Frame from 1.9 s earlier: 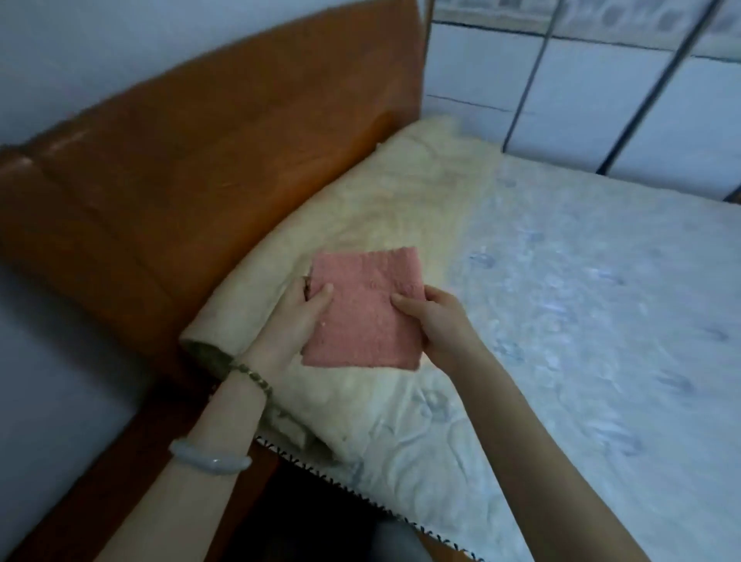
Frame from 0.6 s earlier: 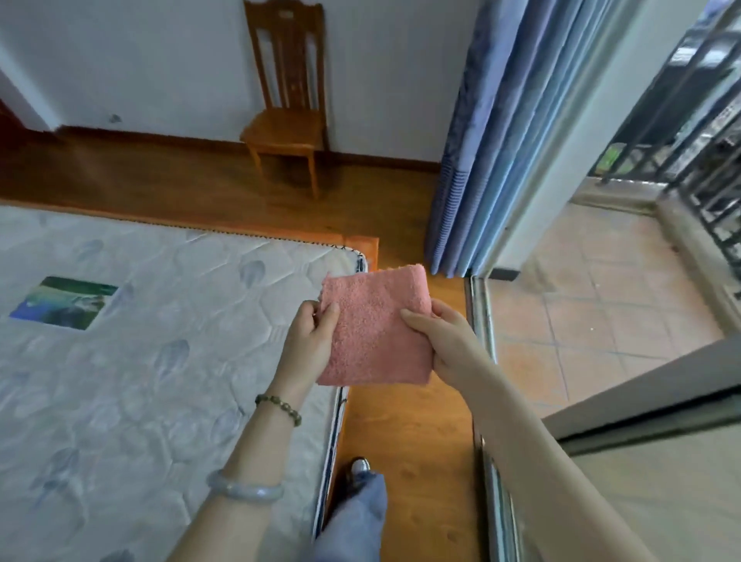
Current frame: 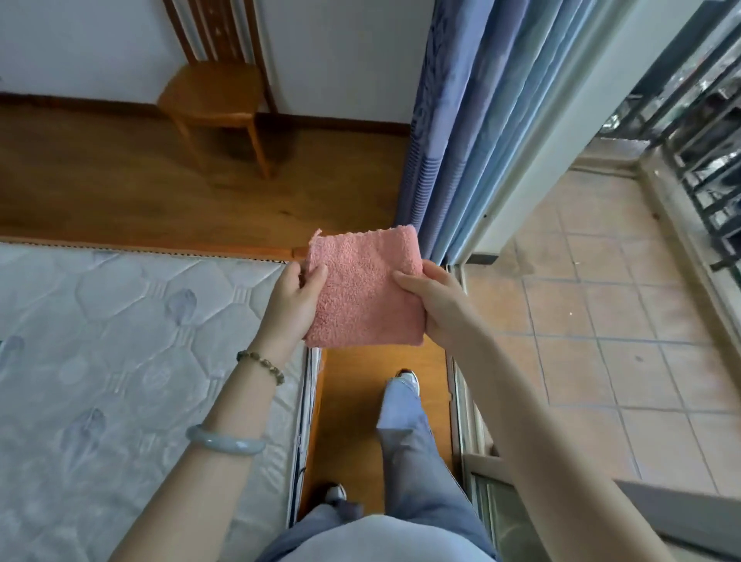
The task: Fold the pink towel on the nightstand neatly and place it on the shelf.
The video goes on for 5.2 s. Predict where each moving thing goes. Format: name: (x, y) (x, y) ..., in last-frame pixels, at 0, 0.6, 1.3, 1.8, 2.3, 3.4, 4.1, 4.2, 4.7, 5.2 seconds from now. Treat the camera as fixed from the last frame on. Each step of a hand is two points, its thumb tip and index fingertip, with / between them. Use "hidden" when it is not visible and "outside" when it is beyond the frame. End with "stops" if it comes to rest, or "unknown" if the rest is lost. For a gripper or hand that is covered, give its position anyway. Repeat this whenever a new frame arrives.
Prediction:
pink fluffy towel: (365, 287) (365, 124) (248, 25) outside outside outside outside outside outside outside
left hand: (324, 261)/(323, 280) (335, 102)/(338, 126) (217, 14)/(221, 31) outside outside outside outside outside outside outside
right hand: (389, 276)/(393, 268) (379, 109)/(379, 113) (250, 2)/(251, 13) outside outside outside outside outside outside outside

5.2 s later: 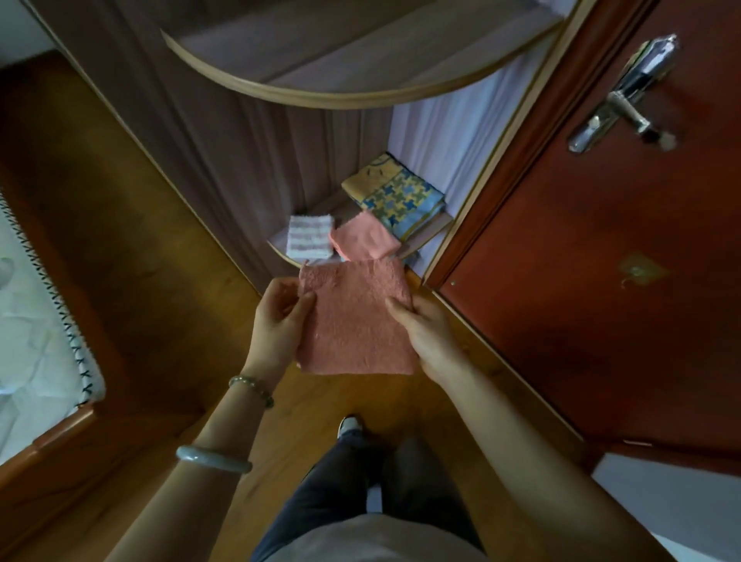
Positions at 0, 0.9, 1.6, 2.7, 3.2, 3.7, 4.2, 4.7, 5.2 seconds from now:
pink fluffy towel: (353, 316) (368, 231) (363, 241) (360, 245) (361, 244) (361, 246) (364, 244) (362, 244) (363, 234)
left hand: (313, 291)/(310, 288) (345, 234)/(344, 214) (366, 256)/(355, 251) (360, 249)/(344, 228) (362, 248)/(343, 228) (364, 248)/(347, 229) (365, 243)/(343, 224) (351, 241)/(327, 236) (342, 231)/(337, 216)
right hand: (384, 298)/(377, 299) (383, 217)/(380, 220) (369, 245)/(367, 236) (364, 245)/(359, 224) (363, 246)/(358, 224) (364, 243)/(358, 223) (374, 231)/(374, 221) (375, 237)/(372, 232) (380, 226)/(366, 218)

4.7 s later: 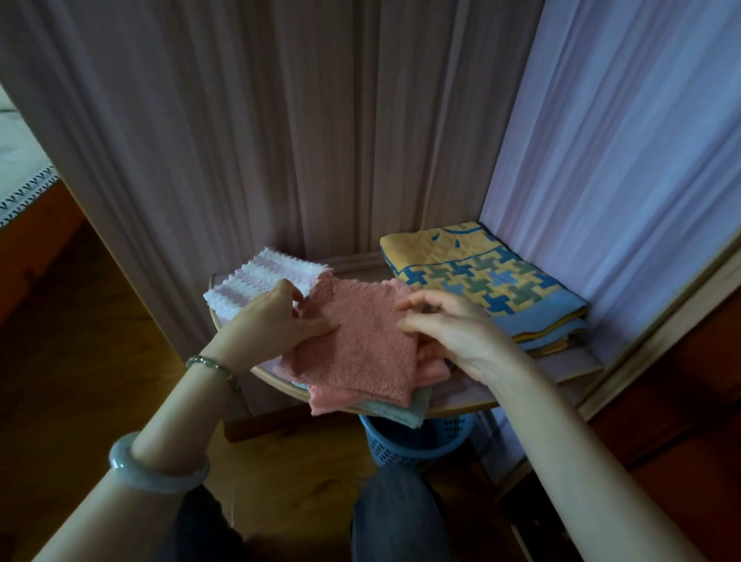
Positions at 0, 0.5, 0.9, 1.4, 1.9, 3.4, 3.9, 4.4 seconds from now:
pink fluffy towel: (360, 336) (366, 311) (369, 330) (372, 331) (373, 333) (373, 341) (360, 344) (361, 335)
salmon pink folded towel: (336, 397) (336, 397) (336, 397) (336, 397) (383, 388) (366, 397) (364, 404) (368, 409)
pale blue-green towel: (401, 409) (401, 409) (401, 409) (401, 409) (401, 409) (364, 407) (359, 411) (361, 413)
left hand: (337, 320)/(302, 298) (319, 285)/(322, 251) (329, 320)/(306, 300) (333, 315)/(293, 328) (336, 326)/(305, 301) (366, 303)/(332, 310) (341, 306)/(302, 301) (343, 288)/(318, 268)
right hand: (390, 326)/(388, 312) (409, 303)/(383, 275) (412, 320)/(388, 289) (411, 313)/(416, 286) (396, 308)/(401, 260) (397, 343)/(404, 288) (385, 307)/(390, 266) (381, 310)/(408, 252)

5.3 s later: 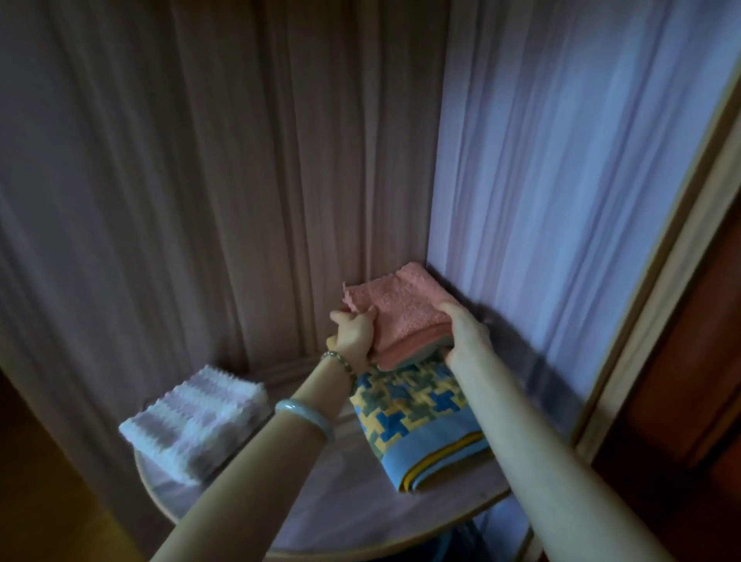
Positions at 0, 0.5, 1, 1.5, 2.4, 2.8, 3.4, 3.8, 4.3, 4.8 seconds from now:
pink fluffy towel: (401, 307) (401, 318) (399, 329) (418, 337) (402, 345) stops
salmon pink folded towel: (412, 344) (404, 361) (412, 367) (414, 377) stops
pale blue-green towel: (419, 356) hidden hidden hidden (354, 360) stops
white and lilac striped towel: (195, 417) (195, 417) (195, 417) (195, 417) (252, 415) (228, 378) (252, 406) (252, 413) (260, 418) (257, 403)
left hand: (381, 297)/(356, 311) (367, 301)/(350, 284) (407, 333)/(387, 303) (371, 356)/(340, 306) (236, 406)/(223, 399) (210, 358)/(232, 381) (226, 385)/(210, 412) (237, 376)/(227, 347) (240, 421)/(244, 398) (255, 404)/(241, 416)
right hand: (424, 300)/(450, 312) (435, 311)/(438, 280) (402, 316)/(402, 289) (375, 325)/(378, 297) (279, 404)/(301, 403) (256, 355)/(249, 358) (273, 391)/(289, 385) (277, 377)/(281, 342) (276, 394)/(297, 369) (282, 404)/(290, 407)

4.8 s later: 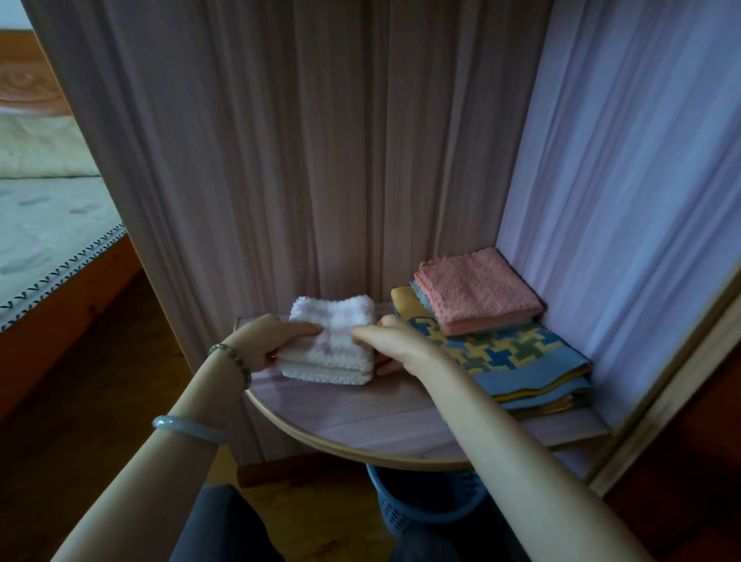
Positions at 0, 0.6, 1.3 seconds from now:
white and lilac striped towel: (330, 329) (474, 250) (467, 256)
white and lilac striped towel: (325, 372) (484, 284) (476, 288)
left hand: (326, 331)/(313, 343) (457, 269)/(454, 268) (470, 267)/(453, 238)
right hand: (349, 335)/(355, 340) (515, 245)/(517, 240) (482, 250)/(486, 227)

